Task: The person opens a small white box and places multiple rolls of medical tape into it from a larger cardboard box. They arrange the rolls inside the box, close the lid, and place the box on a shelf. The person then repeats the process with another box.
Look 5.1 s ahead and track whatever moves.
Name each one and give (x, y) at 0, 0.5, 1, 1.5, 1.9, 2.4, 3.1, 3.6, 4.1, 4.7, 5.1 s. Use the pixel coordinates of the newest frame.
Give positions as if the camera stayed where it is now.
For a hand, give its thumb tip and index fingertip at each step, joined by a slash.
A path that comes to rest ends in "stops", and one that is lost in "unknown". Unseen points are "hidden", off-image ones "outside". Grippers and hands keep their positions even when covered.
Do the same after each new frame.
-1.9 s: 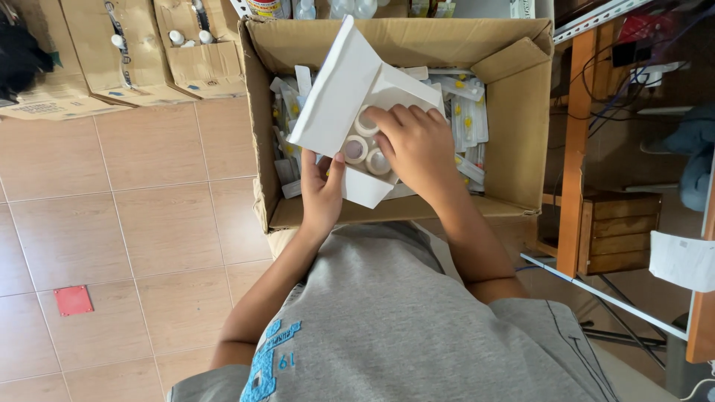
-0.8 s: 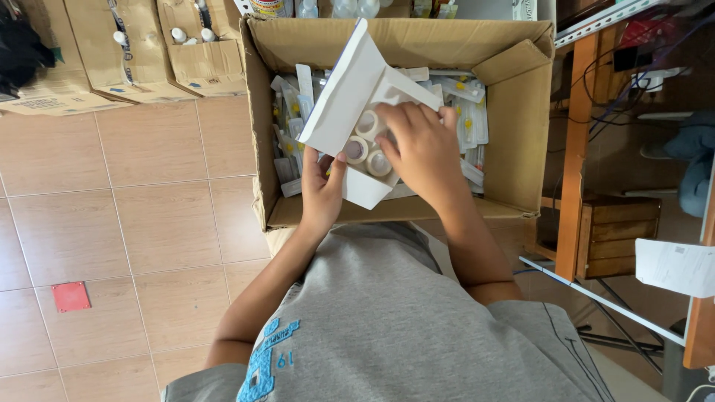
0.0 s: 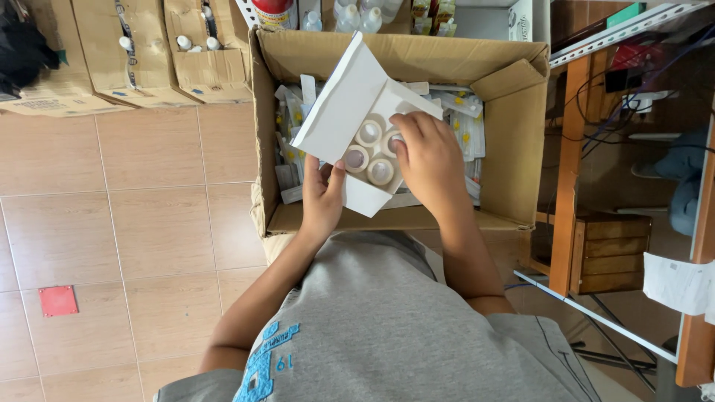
small white tape box: (369, 134) (370, 136) (326, 124) (334, 128) (343, 132) (337, 124) (319, 126) (359, 140) (350, 136) (294, 127) (311, 128)
white medical tape roll: (369, 132) (368, 133) (330, 118) (332, 122) (340, 125) (338, 118) (321, 119) (361, 139) (352, 132) (298, 120) (314, 126)
white medical tape roll: (394, 142) (387, 147) (359, 118) (361, 122) (368, 128) (367, 122) (348, 110) (365, 121) (381, 131) (327, 109) (342, 117)
white medical tape roll: hidden hidden hidden hidden hidden hidden (444, 108) (377, 111) (353, 105) (286, 93) (308, 97)
left hand: (341, 161)/(330, 137) (342, 164)/(333, 142) (317, 162)/(312, 150) (320, 163)/(317, 150) (324, 163)/(323, 152) (323, 158)/(323, 152) (321, 166)/(324, 156) (347, 180)/(350, 178) (344, 178)/(350, 177) (307, 165)/(311, 156) (316, 166)/(323, 159)
right hand: (397, 143)/(392, 119) (398, 147)/(379, 117) (454, 128)/(453, 114) (447, 118)/(449, 116) (444, 119)/(448, 101) (403, 185)/(397, 166) (448, 129)/(454, 116) (381, 130)/(376, 117) (405, 124)/(407, 116) (404, 155)/(386, 135) (416, 154)/(403, 144)

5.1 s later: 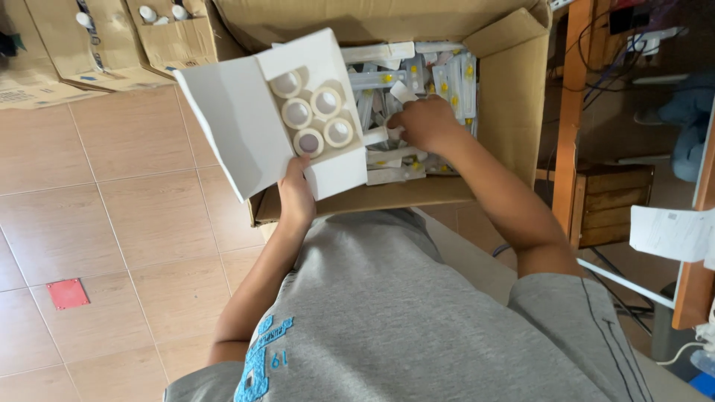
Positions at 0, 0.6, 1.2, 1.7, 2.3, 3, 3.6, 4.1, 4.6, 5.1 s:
small white tape box: (293, 116) (329, 119) (334, 120) (138, 92) (121, 123) (136, 116) (127, 114) (134, 113) stops
white medical tape roll: (296, 113) (329, 119) (331, 118) (149, 69) (142, 111) (153, 97) (150, 102) (155, 97) stops
white medical tape roll: (325, 102) (358, 119) (358, 118) (182, 40) (158, 80) (175, 70) (169, 73) (176, 70) (174, 71) (179, 69)
white medical tape roll: (286, 83) (327, 89) (331, 87) (112, 43) (106, 88) (124, 77) (119, 77) (125, 75) (122, 75) (128, 74)
white medical tape roll: (395, 125) (356, 92) (360, 87) (263, 78) (130, 66) hidden hidden hidden hidden hidden
left hand: (301, 156)/(308, 148) (322, 160)/(332, 152) (326, 156)/(334, 147) (180, 125)/(182, 107) (161, 150)/(163, 122) (165, 142)/(170, 114) (157, 145)/(170, 108) (166, 139)/(171, 109) (162, 141)/(172, 106) (169, 140)/(180, 107)
right hand: (407, 134)/(393, 124) (365, 112)/(361, 95) (365, 106)/(360, 92) (356, 117)/(347, 94) (294, 174)/(282, 127) (291, 117)/(283, 87) (292, 153)/(283, 118) (264, 110)/(249, 74) (277, 100)/(263, 71) (336, 114)/(336, 85)

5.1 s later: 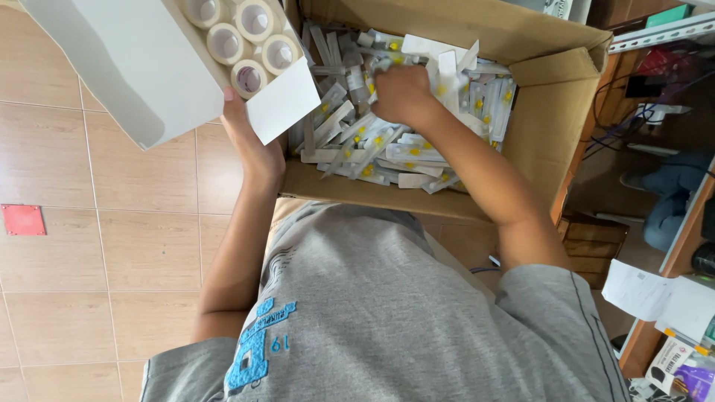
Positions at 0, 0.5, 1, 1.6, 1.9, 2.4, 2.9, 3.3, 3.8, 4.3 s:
small white tape box: (199, 54) (200, 53) (201, 53) (203, 53) (205, 53) (215, 52) (204, 51) (256, 63) (371, 119) (365, 116)
white medical tape roll: (225, 44) (227, 45) (228, 47) (229, 49) (232, 49) (240, 49) (226, 48) (262, 58) (371, 119) (365, 113)
white medical tape roll: (255, 20) (257, 22) (258, 23) (258, 26) (263, 26) (271, 27) (257, 27) (299, 44) (400, 124) (396, 118)
white medical tape roll: (202, 10) (205, 11) (207, 13) (207, 14) (211, 14) (219, 13) (203, 11) (244, 14) (381, 86) (373, 80)
white medical tape roll: hidden hidden hidden hidden hidden (258, 0) outside (289, 1) hidden hidden
white medical tape roll: hidden hidden hidden hidden (385, 50) (425, 104) (471, 45) (468, 67) (373, 159) (362, 150)
white medical tape roll: hidden hidden hidden hidden hidden (439, 129) (459, 107) (453, 113) (427, 135) (399, 158)
white medical tape roll: hidden hidden hidden hidden hidden (462, 142) (482, 132) (469, 146) hidden hidden
left hand: (227, 92)/(239, 60) (227, 92)/(233, 63) (230, 93)/(233, 65) (231, 95)/(237, 74) (234, 96)/(237, 76) (246, 98)/(249, 79) (238, 98)/(235, 79) (275, 111)/(283, 98) (352, 156)/(359, 157) (349, 153)/(355, 148)
right hand: (378, 108)/(384, 80) (374, 92)/(368, 55) (377, 86)/(362, 67) (370, 66)/(372, 44) (392, 79)/(391, 62) (434, 140)/(424, 108) (487, 97)/(469, 40) (476, 97)/(467, 64) (398, 168)/(376, 163) (390, 183)/(390, 146)

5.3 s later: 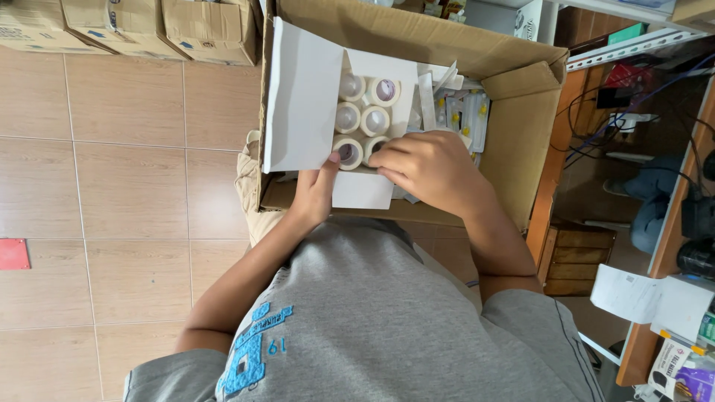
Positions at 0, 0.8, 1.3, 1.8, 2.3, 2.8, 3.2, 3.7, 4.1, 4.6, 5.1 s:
small white tape box: (347, 117) (353, 121) (351, 119) (344, 119) (347, 98) outside outside outside outside outside outside
white medical tape roll: (375, 121) (377, 121) (379, 122) (371, 124) (379, 110) (439, 27) hidden hidden hidden hidden hidden
white medical tape roll: (351, 86) (356, 88) (355, 87) (347, 90) (358, 66) outside hidden hidden hidden hidden hidden
white medical tape roll: (347, 153) (352, 157) (351, 153) (343, 154) (341, 133) (410, 5) outside outside outside hidden hidden
white medical tape roll: (378, 151) (381, 160) (380, 153) (373, 155) (375, 141) (421, 47) outside outside outside outside outside
white medical tape roll: hidden (360, 115) (355, 120) (348, 122) (351, 99) outside outside outside outside hidden hidden
white medical tape roll: (384, 90) (393, 91) (387, 91) (378, 94) (391, 77) (472, 11) outside outside outside outside hidden
left hand: (335, 155)/(343, 156) (339, 156)/(347, 156) (338, 154)/(343, 139) (331, 152)/(338, 139) (322, 127)/(328, 112) outside outside (340, 20)/outside (336, 21)/outside (339, 48)/(348, 1) (320, 210)/(312, 172)
right hand: (379, 168)/(377, 161) (353, 129)/(362, 110) (394, 112)/(396, 99) (403, 126)/(375, 99) (425, 92)/(416, 71) outside outside outside outside (476, 9)/outside (396, 192)/(398, 128)

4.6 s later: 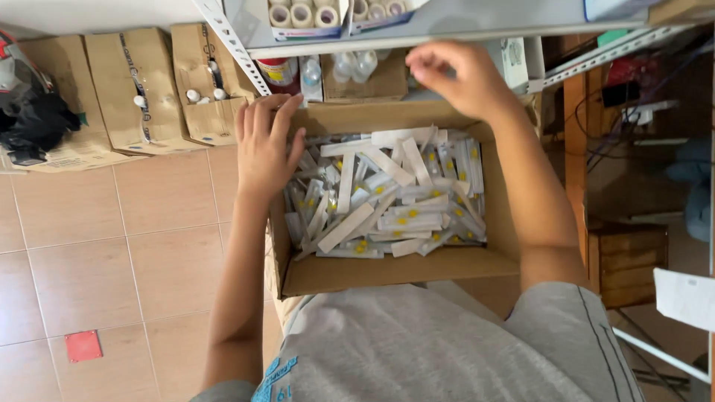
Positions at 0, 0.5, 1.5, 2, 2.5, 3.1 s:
bunch of yellow-capped cannula packets: hidden (417, 212) (443, 189) (426, 215) (374, 231) (365, 223)
small bunch of yellow-capped cannula packets: hidden (332, 240) (335, 237) (350, 235) (356, 228) (365, 219)
left hand: (303, 136)/(298, 102) (327, 264)/(316, 228) (313, 254)/(323, 232) (339, 249)/(348, 216) (371, 253)/(375, 222) (368, 237)/(373, 204)
right hand: (416, 73)/(412, 62) (393, 235)/(381, 179) (443, 208)/(445, 175) (424, 238)/(445, 199) (373, 230)/(376, 215) (367, 236)/(382, 221)

